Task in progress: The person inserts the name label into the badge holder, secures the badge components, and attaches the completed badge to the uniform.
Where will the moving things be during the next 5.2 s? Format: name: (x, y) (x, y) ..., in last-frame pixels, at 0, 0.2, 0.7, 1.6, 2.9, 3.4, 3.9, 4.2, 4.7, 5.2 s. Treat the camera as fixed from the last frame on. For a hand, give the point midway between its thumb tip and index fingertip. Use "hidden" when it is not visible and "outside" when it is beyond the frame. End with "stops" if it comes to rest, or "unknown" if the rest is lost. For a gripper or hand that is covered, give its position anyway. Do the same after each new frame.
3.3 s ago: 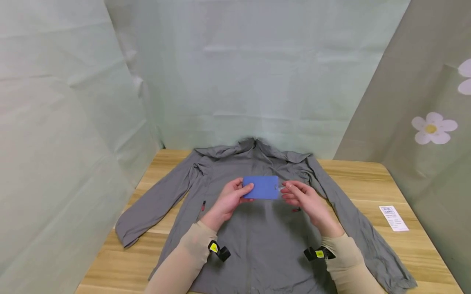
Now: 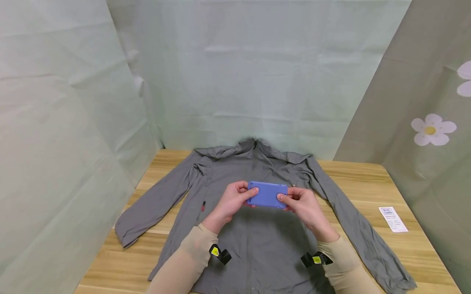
blue badge holder frame with clear window: (267, 195) (267, 196) (266, 197) (265, 199) (260, 199) (259, 199) (256, 197) (253, 195) (247, 193) (239, 196)
solid blue badge holder back plate: (269, 195) (269, 196) (271, 198) (272, 199) (275, 199) (276, 201) (281, 199) (285, 197) (293, 192) (297, 200)
left hand: (249, 192) (248, 193) (248, 193) (247, 195) (242, 197) (242, 197) (237, 195) (234, 194) (228, 193) (221, 195)
right hand: (271, 196) (271, 197) (273, 200) (273, 199) (276, 199) (278, 201) (286, 197) (290, 197) (300, 193) (302, 199)

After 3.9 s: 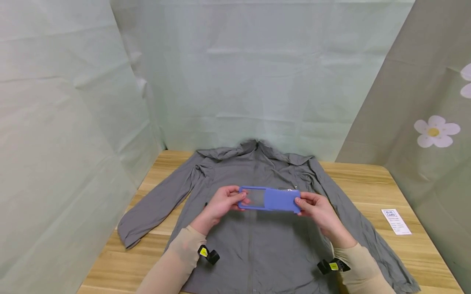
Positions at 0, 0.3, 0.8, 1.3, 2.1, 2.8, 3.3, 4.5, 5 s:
blue badge holder frame with clear window: (258, 198) (254, 197) (249, 194) (241, 197) (238, 198) (235, 196) stops
solid blue badge holder back plate: (283, 200) (287, 198) (295, 194) (298, 202) (291, 211) stops
left hand: (239, 196) (236, 195) (230, 194) (222, 196) (220, 197) (217, 196) stops
right hand: (288, 199) (292, 198) (301, 194) (304, 200) (296, 208) (294, 207) (294, 207) (294, 207) (304, 203)

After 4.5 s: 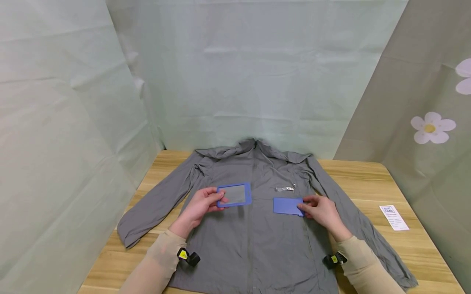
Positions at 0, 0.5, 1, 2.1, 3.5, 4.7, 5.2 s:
blue badge holder frame with clear window: (234, 195) (234, 194) (235, 194) (244, 195) (247, 198) stops
left hand: (216, 194) (216, 193) (217, 193) (226, 195) (229, 198) stops
right hand: (293, 204) (303, 201) (319, 199) (376, 203) (388, 212) (388, 212) unknown

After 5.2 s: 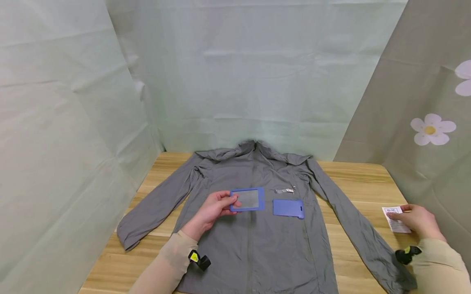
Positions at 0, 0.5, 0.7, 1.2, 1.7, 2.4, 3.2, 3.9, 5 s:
blue badge holder frame with clear window: (247, 199) (246, 199) (246, 199) (246, 198) (248, 198) (250, 197) (256, 195) (259, 196) (262, 196)
white printed name label: (397, 219) (398, 218) (396, 217) (389, 212) (380, 204) (366, 189) (334, 186) (310, 189) (290, 194)
left hand: (229, 199) (228, 199) (228, 198) (228, 198) (230, 198) (233, 197) (238, 193) (241, 193) (244, 194)

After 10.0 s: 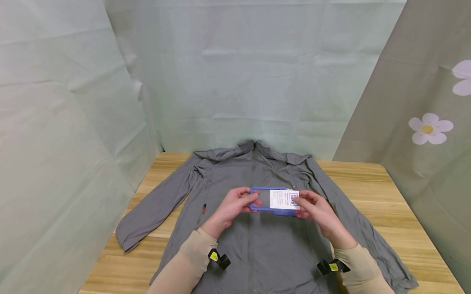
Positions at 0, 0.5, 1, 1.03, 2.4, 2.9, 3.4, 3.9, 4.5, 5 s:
blue badge holder frame with clear window: (268, 199) (269, 199) (270, 200) (270, 200) (274, 202) (274, 202) (275, 203) stops

